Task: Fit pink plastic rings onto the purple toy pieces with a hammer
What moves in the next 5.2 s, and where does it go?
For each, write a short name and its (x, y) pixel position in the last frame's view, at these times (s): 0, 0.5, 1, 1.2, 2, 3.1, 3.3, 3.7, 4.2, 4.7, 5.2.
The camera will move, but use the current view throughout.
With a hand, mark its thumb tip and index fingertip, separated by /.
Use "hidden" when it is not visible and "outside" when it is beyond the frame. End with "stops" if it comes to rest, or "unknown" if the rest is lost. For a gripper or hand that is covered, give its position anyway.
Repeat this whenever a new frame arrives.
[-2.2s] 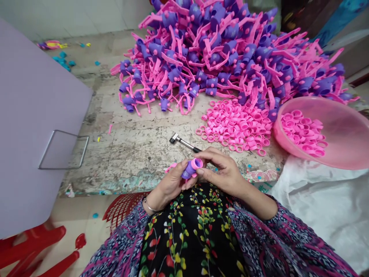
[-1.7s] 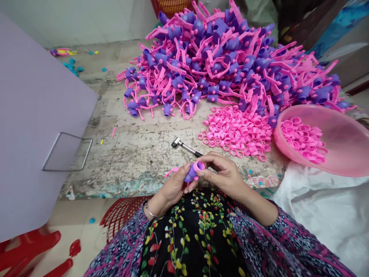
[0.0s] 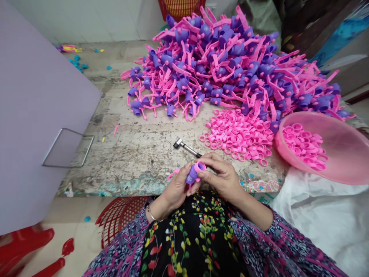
purple toy piece with pink arms: (193, 174) (193, 174) (192, 175) (193, 175) (194, 175) (205, 177) (206, 176) (204, 175) (203, 174) (204, 177) (195, 171)
pink plastic ring: (200, 167) (200, 166) (200, 166) (201, 168) (201, 168) (217, 179) (216, 177) (212, 176) (209, 173) (207, 170) (204, 168)
left hand: (189, 162)/(198, 181) (190, 162)/(198, 182) (189, 161)/(198, 180) (190, 164)/(199, 180) (190, 164)/(197, 183) (199, 162)/(202, 180) (199, 162)/(201, 166) (196, 161)/(201, 164) (197, 162)/(199, 163) (200, 165)/(203, 171) (198, 157)/(201, 166)
right hand: (199, 173)/(194, 162) (198, 172)/(194, 163) (198, 171)/(193, 162) (199, 175)/(195, 162) (206, 171)/(198, 161) (211, 145)/(189, 158) (214, 145)/(191, 159) (211, 144)/(190, 157) (202, 149)/(188, 156) (203, 150)/(188, 160) (214, 142)/(194, 150)

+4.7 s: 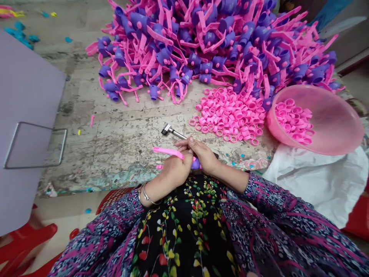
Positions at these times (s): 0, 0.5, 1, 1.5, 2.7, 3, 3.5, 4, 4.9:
purple toy piece with pink arms: (194, 162) (185, 157) (186, 159) (185, 160) hidden hidden hidden (153, 162) (153, 147)
pink plastic ring: (197, 156) (194, 153) (194, 155) (194, 157) hidden hidden hidden (161, 158) (157, 139)
small hammer with black handle: (181, 136) (181, 136) (181, 136) (181, 136) (181, 136) (181, 136) (181, 136) (196, 137) (187, 144)
left hand: (190, 151)/(194, 157) (187, 143)/(191, 152) (187, 144)/(190, 161) (183, 146)/(185, 160) unknown
right hand: (191, 135)/(175, 147) (203, 124)/(181, 135) (204, 147)/(186, 144) (192, 161)/(181, 146) (198, 157)/(199, 143) (197, 158)/(198, 143) (196, 157)/(197, 143) (198, 155)/(197, 144) (201, 149)/(199, 146)

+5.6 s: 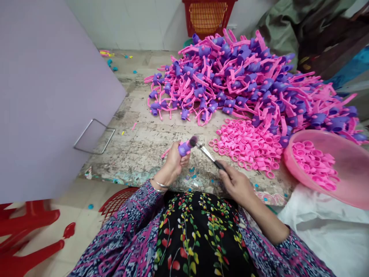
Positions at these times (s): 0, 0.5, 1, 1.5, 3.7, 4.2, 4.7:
purple toy piece with pink arms: (183, 149) (185, 147) (191, 156) (209, 174) hidden hidden hidden
pink plastic ring: (189, 144) (190, 143) (197, 152) (219, 171) hidden hidden hidden
small hammer with black handle: (213, 160) (224, 152) (208, 163) stops
left hand: (180, 144)/(185, 152) (182, 141)/(184, 151) (189, 147)/(193, 161) (207, 161)/(210, 173) (219, 197)/(210, 188) (215, 194)/(209, 186) (210, 182)/(209, 181)
right hand: (224, 169)/(220, 159) (228, 165)/(223, 157) (216, 171)/(215, 162) (212, 176)/(207, 161) unknown

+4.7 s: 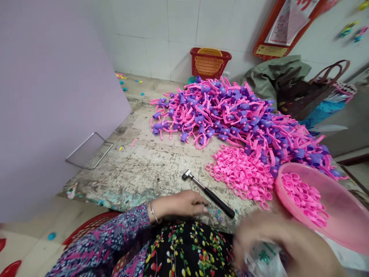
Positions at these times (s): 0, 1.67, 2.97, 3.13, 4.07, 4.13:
purple toy piece with pink arms: hidden hidden (191, 171) (191, 175) (209, 194) (212, 192)
bunch of purple and pink toy pieces: (195, 119) (193, 131) stops
left hand: (207, 210)/(206, 210) (185, 137)/(186, 129) (202, 179)/(200, 175) (202, 185)/(200, 180) (212, 202)/(214, 194) (209, 198)/(211, 186)

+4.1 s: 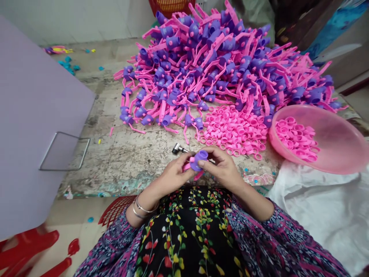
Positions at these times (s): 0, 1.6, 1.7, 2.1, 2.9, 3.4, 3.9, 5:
purple toy piece with pink arms: (198, 162) (189, 168) (187, 167) (184, 164) (184, 171) (187, 173) (190, 170) (191, 170)
left hand: (196, 168)/(197, 155) (182, 159)/(195, 174) (179, 156)/(199, 173) (176, 152)/(200, 163) (177, 155)/(198, 171) (181, 157)/(197, 173) (183, 156)/(198, 179) (184, 161)/(188, 190)
right hand: (200, 160)/(200, 153) (201, 162)/(200, 161) (213, 154)/(211, 155) (219, 150)/(217, 151) (207, 161)/(208, 162) (203, 164)/(198, 157) (208, 162)/(205, 154) (202, 170)/(198, 160)

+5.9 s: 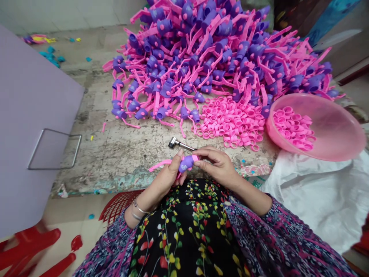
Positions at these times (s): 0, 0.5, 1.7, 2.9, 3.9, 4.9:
purple toy piece with pink arms: (186, 163) (184, 166) (184, 166) (197, 167) (196, 164) (191, 166)
pink plastic ring: (195, 158) (194, 160) (195, 161) (207, 166) (207, 163) (202, 164)
left hand: (179, 153)/(183, 180) (179, 150)/(191, 174) (181, 152)/(188, 177) (190, 157)/(191, 169) unknown
right hand: (194, 163)/(191, 155) (192, 166)/(189, 156) (191, 168)/(186, 159) (199, 140)/(185, 150) (203, 133)/(186, 146) (199, 139)/(185, 151)

